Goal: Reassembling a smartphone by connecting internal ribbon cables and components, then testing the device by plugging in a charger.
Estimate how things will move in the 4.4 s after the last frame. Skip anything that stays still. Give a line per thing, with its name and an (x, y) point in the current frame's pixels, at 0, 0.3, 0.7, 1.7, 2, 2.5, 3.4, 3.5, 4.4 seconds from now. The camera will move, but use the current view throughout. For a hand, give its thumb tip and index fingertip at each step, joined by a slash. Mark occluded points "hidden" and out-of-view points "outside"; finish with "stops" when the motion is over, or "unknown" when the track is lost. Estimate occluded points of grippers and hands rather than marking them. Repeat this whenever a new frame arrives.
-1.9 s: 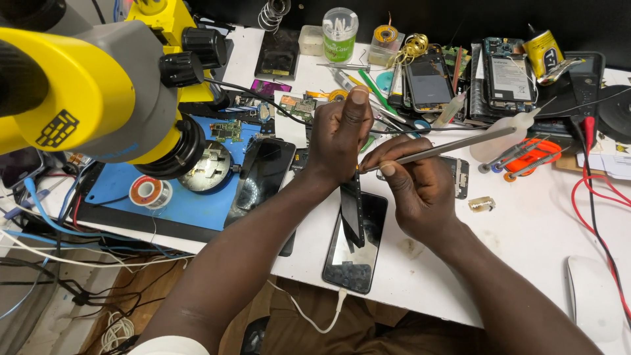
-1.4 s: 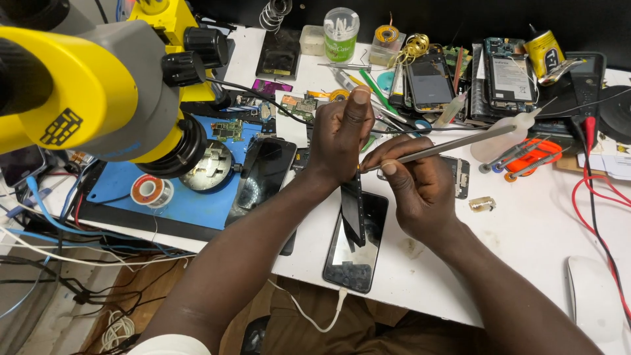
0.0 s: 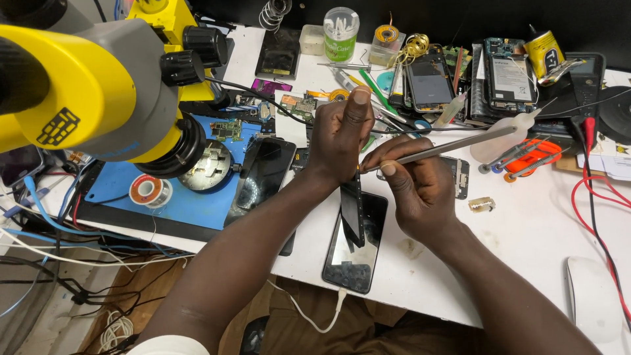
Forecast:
black smartphone with open back: (352, 202) (352, 202) (352, 202) (347, 182) (341, 173) (397, 148) (476, 113) (496, 108) (472, 160)
long metal tweezers: (443, 149) (442, 149) (442, 149) (424, 185) (379, 219) (421, 224) (518, 176) (537, 161) (509, 176)
left hand: (357, 88)/(366, 142) (357, 90)/(365, 143) (356, 90)/(366, 143) (303, 75)/(339, 123) (279, 68)/(332, 113) (320, 83)/(389, 61) (430, 143)/(423, 130) (437, 155)/(438, 140) (464, 214)/(460, 204)
right hand: (386, 162)/(383, 162) (387, 161)/(382, 161) (386, 161)/(381, 161) (396, 166)/(383, 149) (345, 213)/(349, 192) (388, 202)/(379, 199) (467, 131)/(483, 109) (488, 125)/(496, 107) (491, 124)/(447, 146)

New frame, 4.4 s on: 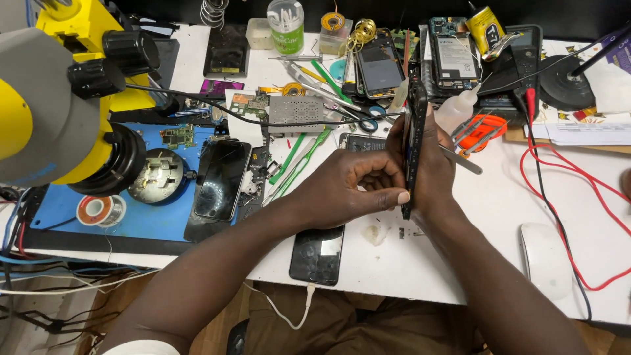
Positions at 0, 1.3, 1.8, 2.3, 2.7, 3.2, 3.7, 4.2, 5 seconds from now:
black smartphone with open back: (414, 143) (395, 154) (362, 117) (368, 117) (353, 113) (349, 109) stops
long metal tweezers: (452, 155) (436, 148) (443, 149) (432, 174) (396, 179) (393, 180) (389, 179) stops
left hand: (407, 198)/(405, 188) (396, 168)/(379, 90) (352, 109)/(318, 74) (357, 115)/(326, 72) (370, 143)/(321, 55) (368, 150)/(321, 55) stops
right hand: (429, 105)/(393, 131) (385, 134)/(366, 147) (382, 146)/(383, 119) (394, 145)/(390, 119) (381, 149)/(375, 128) (379, 155)/(377, 144) (380, 151)/(377, 149) (377, 154)/(375, 148) (376, 155)/(372, 150)

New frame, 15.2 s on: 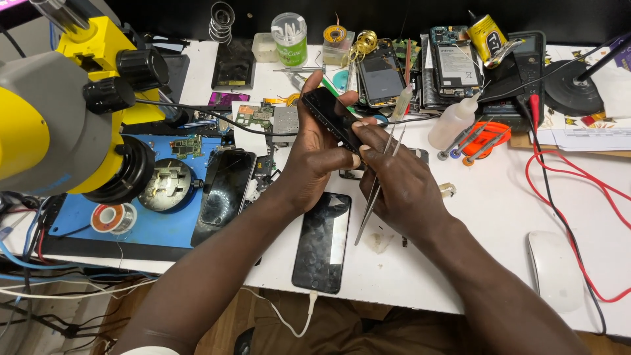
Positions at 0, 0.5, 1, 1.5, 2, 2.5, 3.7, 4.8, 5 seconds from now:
black smartphone with open back: (340, 123) (341, 123) (340, 123) (341, 122) (340, 123) (340, 122) (340, 131) (313, 166) (314, 159)
long metal tweezers: (377, 183) (375, 184) (377, 184) (377, 183) (375, 184) (375, 184) (370, 187) (478, 260) (483, 290)
left hand: (352, 160)/(324, 75) (354, 159)/(324, 74) (354, 159)/(323, 76) (354, 159)/(323, 76) (353, 159)/(324, 76) (352, 158)/(322, 75) (323, 103)/(327, 86) (283, 131)/(297, 96) (276, 126)/(272, 81)
right hand: (370, 163)/(362, 156) (369, 164)/(362, 153) (369, 163)/(362, 154) (372, 163)/(362, 155) (368, 162)/(361, 155) (369, 163)/(362, 155) (364, 162)/(356, 153) (497, 243)/(484, 225) (503, 246)/(486, 214)

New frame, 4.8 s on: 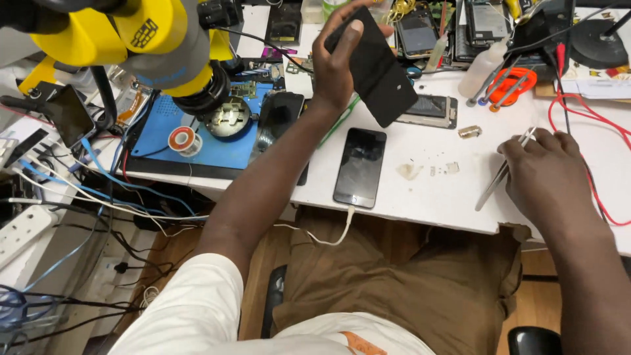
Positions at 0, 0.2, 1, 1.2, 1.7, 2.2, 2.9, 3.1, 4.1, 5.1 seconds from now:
black smartphone with open back: (373, 67) (371, 66) (388, 213) (403, 203) (418, 182) (415, 185) (419, 181) (427, 178) (404, 169) (376, 180)
long metal tweezers: (503, 171) (507, 188) (516, 225) stops
white charging cable: hidden hidden hidden hidden (153, 233) (156, 222) (175, 254) (140, 281) (226, 222) (206, 220)
left hand: (355, 29)/(365, 6) (349, 26)/outside (343, 258)/(329, 241) (348, 268)/(342, 240) (140, 246)/(144, 238) (201, 245)/(201, 242) (208, 306)/(219, 313) (193, 272)/(193, 276) (362, 223)/(365, 235) (337, 221)/(337, 217)
right hand: (520, 166)/(509, 153) (526, 164)/(512, 137) (406, 226)/(417, 247) (403, 219)/(431, 228) (411, 199)/(423, 191) (412, 193)/(420, 193) (420, 188)/(462, 205) (422, 189)/(443, 192) (399, 181)/(398, 175) (370, 190)/(371, 184)

